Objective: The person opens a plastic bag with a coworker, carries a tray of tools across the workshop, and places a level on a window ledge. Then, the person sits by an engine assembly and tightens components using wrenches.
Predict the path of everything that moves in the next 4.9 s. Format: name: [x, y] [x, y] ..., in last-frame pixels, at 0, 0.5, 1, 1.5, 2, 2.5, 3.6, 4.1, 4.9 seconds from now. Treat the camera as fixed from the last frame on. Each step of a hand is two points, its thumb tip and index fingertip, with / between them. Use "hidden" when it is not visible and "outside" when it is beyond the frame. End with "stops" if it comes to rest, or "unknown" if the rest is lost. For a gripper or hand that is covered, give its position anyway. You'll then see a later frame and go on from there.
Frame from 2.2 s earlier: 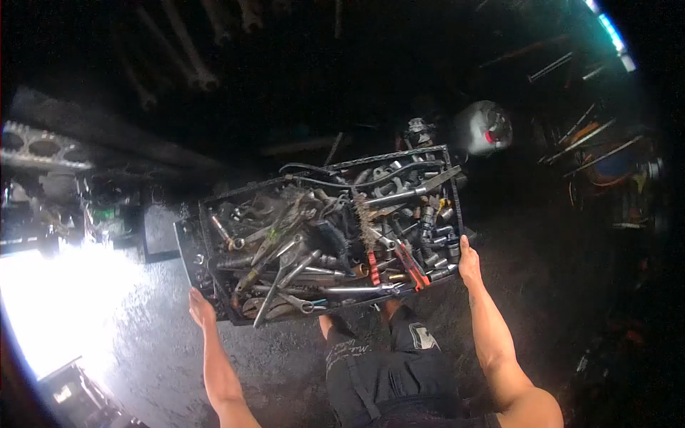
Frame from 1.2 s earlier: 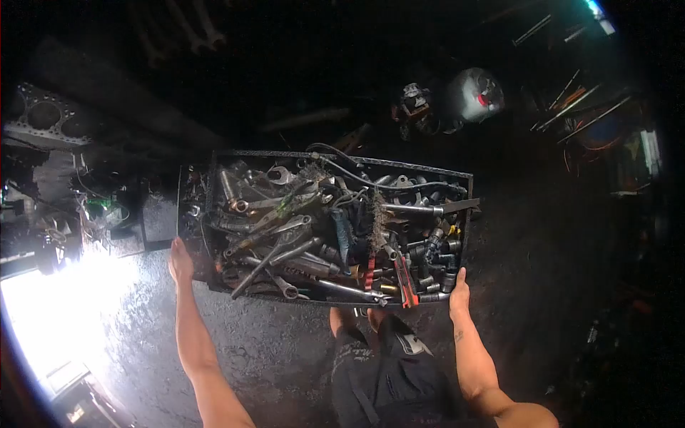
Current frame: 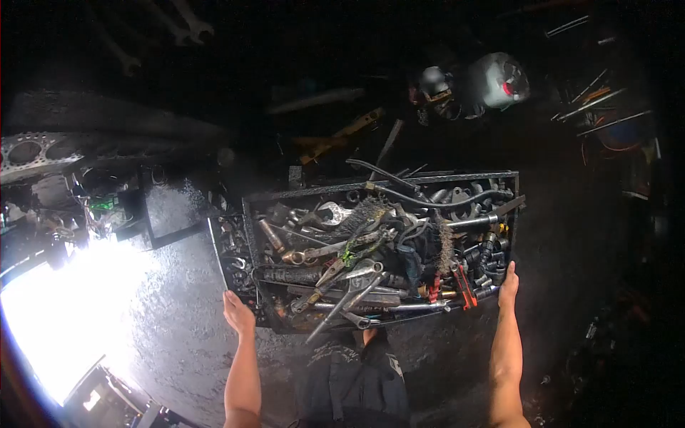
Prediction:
black metal tool cart with tray of wrenches: [369, 255] [366, 251] [362, 246] [367, 242] [366, 246] [370, 236] [396, 241] stops
left hand: [229, 292]/[232, 293] [230, 291]/[225, 289] [228, 287]/[232, 288] [219, 273]/[226, 278] [225, 295]/[234, 295] [234, 284]/[238, 289] [391, 378]/[386, 383] [499, 306]/[490, 312] [540, 164]/[535, 163]
right hand: [512, 262]/[497, 270] [512, 261]/[500, 276] [511, 261]/[498, 263] [506, 270]/[494, 282] [510, 256]/[499, 265] [508, 257]/[497, 259] [514, 262]/[508, 260] [550, 240]/[549, 241] [537, 125]/[536, 125]

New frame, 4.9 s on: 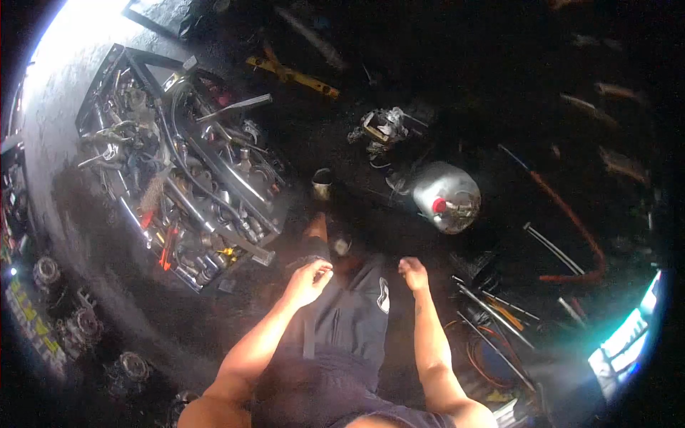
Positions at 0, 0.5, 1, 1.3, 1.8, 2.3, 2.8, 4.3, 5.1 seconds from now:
long dark flat strip: hidden hidden hidden [350, 184] [356, 190] [378, 227] [495, 262] hidden hidden
left hand: [330, 275]/[328, 268] [324, 270]/[324, 264] [342, 272]/[342, 266] [344, 271]/[344, 265] [342, 280]/[343, 274] [343, 290]/[344, 286] [367, 296]/[368, 292] [399, 227]/[398, 221] [359, 284]/[354, 271]
right hand: [401, 262]/[402, 261] [404, 217]/[406, 215] [375, 230]/[381, 222] [352, 206]/[355, 196] [358, 192]/[360, 187] [402, 241]/[410, 236] [477, 251]/[481, 256] [420, 250]/[423, 244] [383, 150]/[386, 138]

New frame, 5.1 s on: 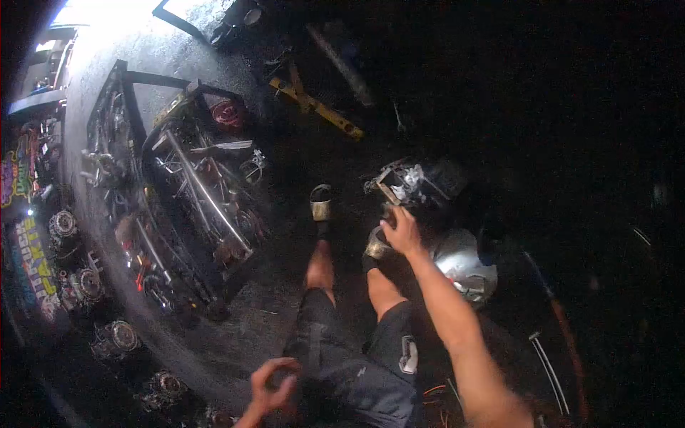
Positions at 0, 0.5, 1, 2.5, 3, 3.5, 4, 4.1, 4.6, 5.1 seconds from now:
left hand: [292, 377]/[291, 363] [353, 228]/[354, 212] [346, 222]/[346, 209] unknown
right hand: [382, 222]/[390, 208] [350, 148]/[354, 136] [354, 138]/[358, 126] outside [454, 376]/[472, 357] [411, 387]/[413, 384] [426, 384]/[428, 379] [428, 386]/[430, 380] [426, 376]/[415, 377] [463, 368]/[452, 369]

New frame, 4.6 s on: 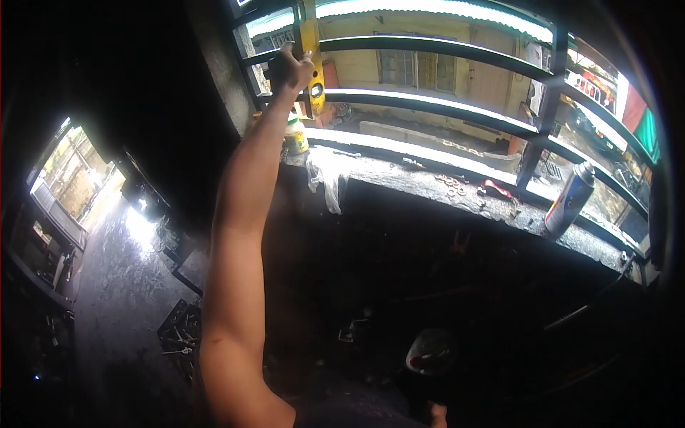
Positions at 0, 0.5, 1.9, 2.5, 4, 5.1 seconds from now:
yellow spirit level: [310, 45] [221, 36] hidden hidden hidden hidden
long grey tapered tube: [306, 300] [306, 300] [306, 300] [306, 300] [300, 295] [280, 295]
left hand: [310, 51]/[299, 50] [229, 38]/[221, 41] [236, 355]/[239, 360] [274, 348]/[272, 347] [312, 380]/[312, 379] [274, 347]/[278, 347]
right hand: [432, 399]/[427, 406] [419, 363]/[415, 369] [428, 395]/[430, 392] [338, 334]/[345, 332] [320, 306]/[324, 309] [268, 285]/[269, 279]

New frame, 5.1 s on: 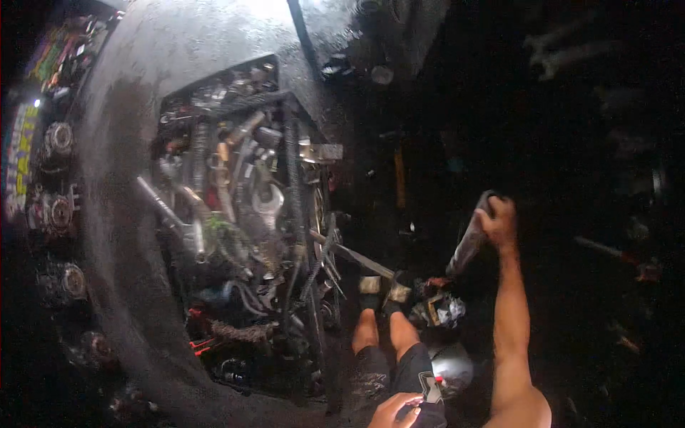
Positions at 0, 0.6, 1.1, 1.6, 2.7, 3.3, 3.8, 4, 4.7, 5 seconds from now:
long grey tapered tube: [471, 235] [273, 19] hidden hidden hidden hidden hidden hidden hidden hidden
try square with yellow blade: [400, 174] [400, 174] [400, 174] [400, 174] [394, 183] [343, 201] [294, 183] [295, 189] stops
thin metal hand tool: hidden hidden [389, 134] [389, 134] [389, 134] [389, 134] [389, 134] [389, 134] [389, 134] [396, 199]
left hand: [416, 407]/[415, 397] [436, 400]/[437, 386] [438, 300]/[433, 291] [433, 241]/[428, 235] [435, 261]/[434, 250] [440, 274]/[443, 264] [448, 271]/[448, 257] [447, 266]/[448, 252] [446, 253]/[446, 242] [448, 253]/[448, 240]
right hand: [479, 210]/[488, 200] [329, 34]/[338, 16] [450, 271]/[455, 267] [411, 186]/[422, 177] [391, 191]/[396, 186] [402, 204]/[385, 190] [349, 183]/[345, 178] [394, 169]/[398, 164] [399, 165]/[395, 159] [405, 212]/[405, 205]

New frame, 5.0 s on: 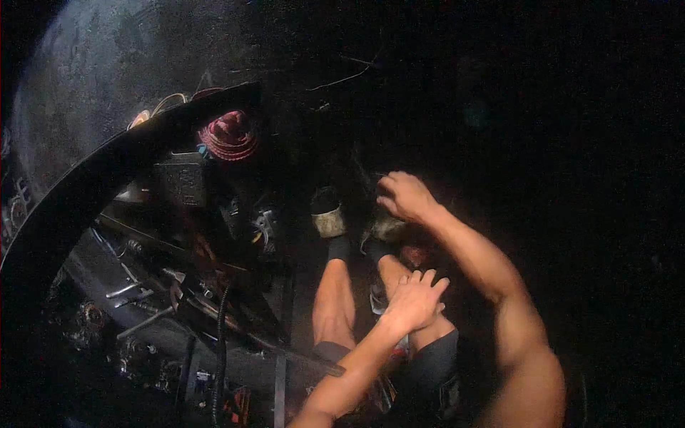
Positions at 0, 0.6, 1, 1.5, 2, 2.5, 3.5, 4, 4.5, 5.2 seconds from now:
thin metal hand tool: [369, 177] [352, 133] [343, 111] [244, 275] hidden hidden hidden hidden hidden hidden
left hand: [438, 307]/[444, 279] [426, 316]/[425, 302] [431, 303]/[432, 288] [431, 306]/[434, 285] [425, 308]/[428, 288] [426, 313]/[429, 292] [429, 309]/[434, 287] [431, 309]/[433, 287] stops
right hand: [382, 200]/[384, 185] [366, 74]/[364, 62] [357, 124]/[361, 106] [287, 273]/[271, 269] [319, 222]/[319, 208] [454, 122]/[461, 107] [439, 135]/[451, 114] [482, 132]/[490, 119] [455, 91]/[465, 87] [434, 93]/[442, 91]

